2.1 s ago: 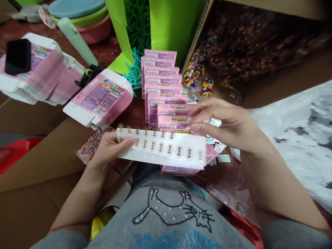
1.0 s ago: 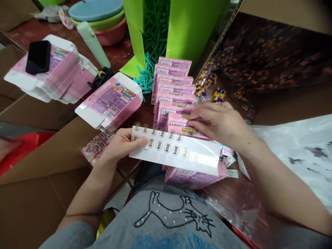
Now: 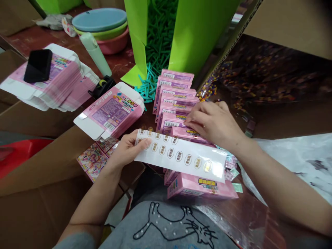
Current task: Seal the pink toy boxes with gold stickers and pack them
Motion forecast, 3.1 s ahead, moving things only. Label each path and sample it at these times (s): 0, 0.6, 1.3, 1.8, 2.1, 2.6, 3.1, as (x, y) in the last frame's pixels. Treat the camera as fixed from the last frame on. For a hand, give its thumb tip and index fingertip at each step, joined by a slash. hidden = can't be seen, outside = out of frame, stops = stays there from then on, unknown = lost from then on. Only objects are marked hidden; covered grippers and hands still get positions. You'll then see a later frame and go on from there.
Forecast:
white sheet of gold stickers: (181, 155) (180, 139) (183, 133) (184, 128) (186, 123) (186, 118) (186, 113)
left hand: (153, 140)/(153, 144) (155, 126)/(155, 131) (158, 120)/(154, 128) (155, 111)/(151, 125) (157, 108)/(152, 122) (159, 103)/(156, 113) (159, 99)/(156, 113)
right hand: (186, 121)/(186, 120) (179, 111)/(179, 110) (179, 101)/(181, 103) (177, 102)/(176, 101) (176, 93)/(177, 96) (178, 89)/(178, 90) (172, 78)/(173, 79)

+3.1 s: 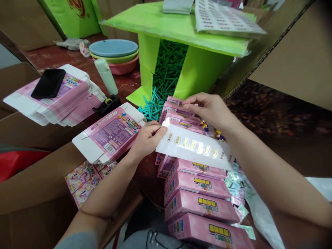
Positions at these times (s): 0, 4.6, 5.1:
white sheet of gold stickers: (194, 146) outside outside
left hand: (167, 128)/(162, 141) outside outside
right hand: (180, 108)/(181, 108) (224, 138)/(209, 130) outside

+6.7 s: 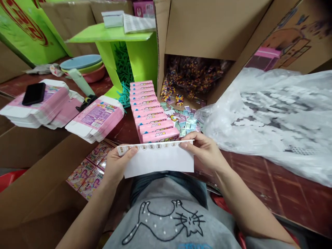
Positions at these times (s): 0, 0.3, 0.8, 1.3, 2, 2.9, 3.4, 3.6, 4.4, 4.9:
white sheet of gold stickers: (158, 157) (153, 163) (152, 172) (145, 151) (155, 157) (150, 140) (146, 141) (147, 140) (145, 131) (147, 128)
left hand: (138, 147)/(135, 149) (135, 151)/(131, 154) (136, 160)/(130, 163) (130, 145)/(125, 149) (132, 148)/(128, 151) (129, 133)/(125, 139) (127, 137)/(125, 138) (129, 132)/(126, 136) (129, 121)/(124, 129) (133, 117)/(128, 124)
right hand: (181, 144)/(183, 145) (187, 149)/(185, 148) (161, 138)/(162, 137) (169, 136)/(168, 138) (157, 127)/(161, 129) (152, 113)/(151, 114) (150, 120)/(148, 118) (152, 120)/(152, 119) (147, 112)/(149, 112) (145, 106)/(147, 108)

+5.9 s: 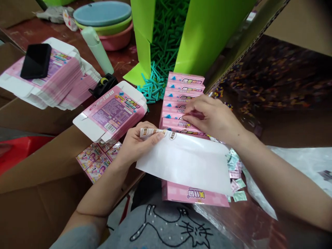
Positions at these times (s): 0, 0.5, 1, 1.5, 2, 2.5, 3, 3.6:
white sheet of gold stickers: (186, 160) (184, 156) (190, 143) (191, 141) (195, 135) (195, 132) (197, 132) (200, 130)
left hand: (163, 135)/(158, 138) (159, 125)/(156, 135) (162, 119)/(161, 130) (160, 113)/(161, 123) (167, 108)/(164, 118) (162, 104)/(161, 116) (170, 100)/(163, 118) (171, 103)/(167, 118)
right hand: (184, 117)/(185, 117) (185, 114)/(185, 113) (187, 105)/(185, 108) (184, 101)/(185, 98) (183, 96)/(183, 100) (185, 92)/(185, 92) (186, 80)/(185, 86) (183, 82)/(180, 85)

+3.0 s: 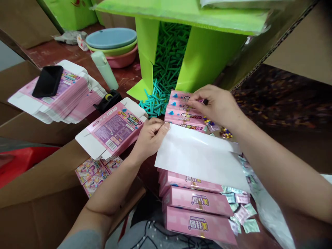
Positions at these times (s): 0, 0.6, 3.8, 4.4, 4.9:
stack of eight pink toy boxes: (188, 124) (188, 124) outside outside outside
pair of pink toy boxes: (199, 212) (199, 212) (223, 223) (234, 239) (240, 243)
left hand: (172, 123)/(165, 139) (173, 126)/(169, 139) outside/(225, 219) outside/(243, 247) outside/(254, 208)
right hand: (187, 104)/(186, 108) (184, 103)/(181, 104) outside outside outside

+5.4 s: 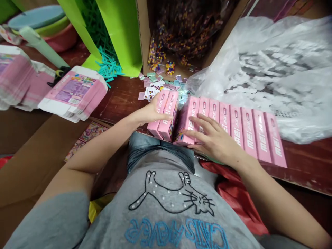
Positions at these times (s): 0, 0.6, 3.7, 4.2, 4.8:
stack of eight pink toy boxes: (231, 129) (226, 128) outside (51, 196) (69, 178)
left hand: (175, 120)/(169, 92) (178, 154)/(179, 149) unknown
right hand: (189, 145)/(183, 133) (188, 145)/(182, 132) outside (54, 194)/(48, 200) (73, 176)/(68, 179)

